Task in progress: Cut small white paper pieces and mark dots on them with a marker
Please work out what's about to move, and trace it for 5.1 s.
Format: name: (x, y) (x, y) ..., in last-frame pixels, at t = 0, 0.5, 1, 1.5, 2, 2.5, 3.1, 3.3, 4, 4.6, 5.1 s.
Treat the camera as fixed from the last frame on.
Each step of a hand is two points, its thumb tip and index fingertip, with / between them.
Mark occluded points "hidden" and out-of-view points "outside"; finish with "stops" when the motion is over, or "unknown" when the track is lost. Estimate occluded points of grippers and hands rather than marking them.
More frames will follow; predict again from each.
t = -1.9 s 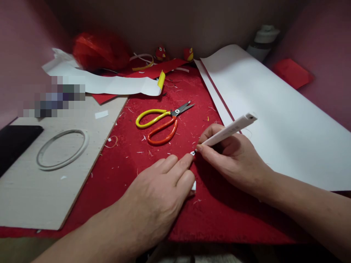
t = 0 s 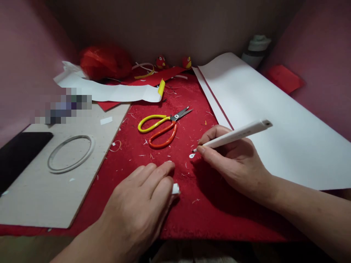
white marker pen: (234, 136) (215, 142) (200, 151) (196, 155) (195, 153) (195, 154) (195, 154) (196, 153) (196, 155) (202, 167) (203, 165)
white marker cap: (175, 189) (160, 190) (166, 192) (168, 194) stops
left hand: (169, 192)/(173, 184) (158, 193)/(160, 187) (160, 193)/(164, 186) (157, 195)/(167, 187) (156, 197)/(167, 187) (156, 196)/(166, 188) (156, 195)/(166, 189) (155, 196)/(164, 191) (155, 195)/(165, 189) stops
right hand: (200, 149)/(202, 151) (182, 159)/(185, 162) (173, 161)/(176, 163) (171, 164)/(172, 167) (171, 164)/(171, 168) (172, 164)/(172, 168) (171, 164)/(172, 168) (172, 163)/(173, 167) (171, 164)/(172, 167) (174, 168)/(171, 170) (176, 166)/(173, 167)

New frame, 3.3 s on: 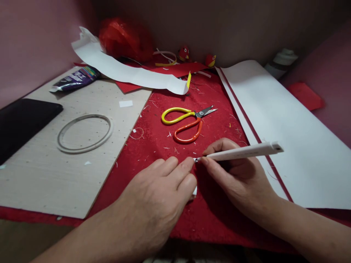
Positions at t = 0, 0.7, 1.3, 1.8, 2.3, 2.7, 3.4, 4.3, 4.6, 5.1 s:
white marker pen: (240, 153) (238, 155) (248, 168) (245, 167) (243, 168) (244, 166) (246, 165) (244, 169) (246, 165) (244, 167)

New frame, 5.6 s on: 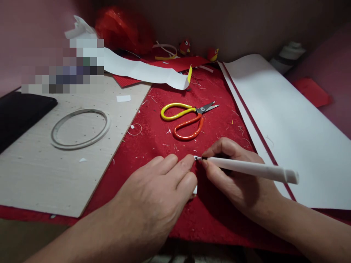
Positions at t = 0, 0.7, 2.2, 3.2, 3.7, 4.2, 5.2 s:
white marker pen: (247, 167) (247, 165) (244, 165) (306, 148) (274, 153) (250, 166) (248, 168)
white marker cap: (195, 191) (195, 191) (193, 190) (187, 190) (190, 189) (193, 191) (195, 192)
right hand: (208, 162)/(209, 164) (207, 162)/(209, 164) (208, 162)/(209, 164) (243, 136)/(245, 135) (224, 151)/(226, 150) (212, 163)/(212, 165) (211, 163)/(209, 165)

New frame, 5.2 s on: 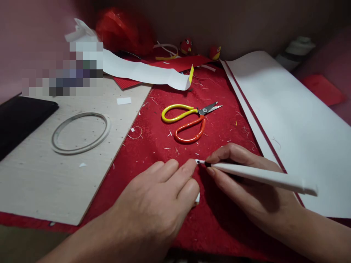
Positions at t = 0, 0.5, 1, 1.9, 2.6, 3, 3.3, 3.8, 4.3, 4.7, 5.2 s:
white marker pen: (256, 175) (260, 176) (260, 180) (256, 177) (257, 183) (257, 181) (261, 180) (258, 183) (277, 181) (336, 160) (336, 175)
white marker cap: (197, 199) (197, 198) (198, 199) (198, 199) (199, 199) (199, 199) (198, 199) (198, 199) (196, 197) (193, 194) (193, 193)
right hand: (215, 168)/(213, 170) (217, 168)/(215, 173) (216, 170)/(214, 174) (212, 169)/(211, 174) (212, 169)/(210, 171) (212, 167)/(209, 171) (212, 167)/(211, 171) (212, 169)/(210, 173) (217, 165)/(218, 162) (262, 139)/(266, 137) (250, 150)/(251, 144)

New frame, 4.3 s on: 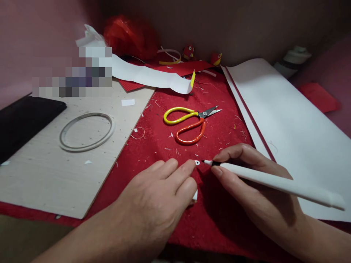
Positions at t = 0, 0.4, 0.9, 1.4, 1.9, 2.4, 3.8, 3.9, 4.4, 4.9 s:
white marker pen: (270, 181) (321, 162) (321, 176) (269, 180) (252, 174) (248, 175) hidden hidden (161, 124) (155, 131)
white marker cap: (195, 196) (192, 193) (191, 192) (192, 191) (192, 190) (187, 186) hidden hidden (110, 90) (116, 107)
right hand: (215, 166)/(216, 162) (257, 142)/(261, 140) (246, 152)/(247, 147) (220, 167)/(218, 158) (211, 165)/(210, 157) (210, 167)/(209, 158) (213, 166)/(210, 152) (212, 167)/(210, 150) (212, 170)/(209, 153) (215, 171)/(208, 154)

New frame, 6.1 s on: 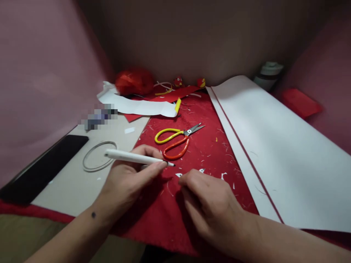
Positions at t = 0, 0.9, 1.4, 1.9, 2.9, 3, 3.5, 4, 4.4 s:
white marker pen: (140, 159) (155, 164) stops
white marker cap: (114, 154) (141, 156) (141, 156) (140, 157) (141, 158) stops
left hand: (165, 163)/(160, 163) (174, 171)/(171, 175) (174, 171)/(170, 175) (171, 171)/(168, 175) (169, 171)/(167, 175) (169, 172)/(167, 176) (172, 172)/(168, 176) stops
right hand: (189, 194)/(181, 199) (188, 188)/(180, 186) (188, 188)/(181, 187) (188, 188)/(181, 187) (193, 185)/(183, 187) (192, 186)/(184, 189) (189, 188)/(187, 195) stops

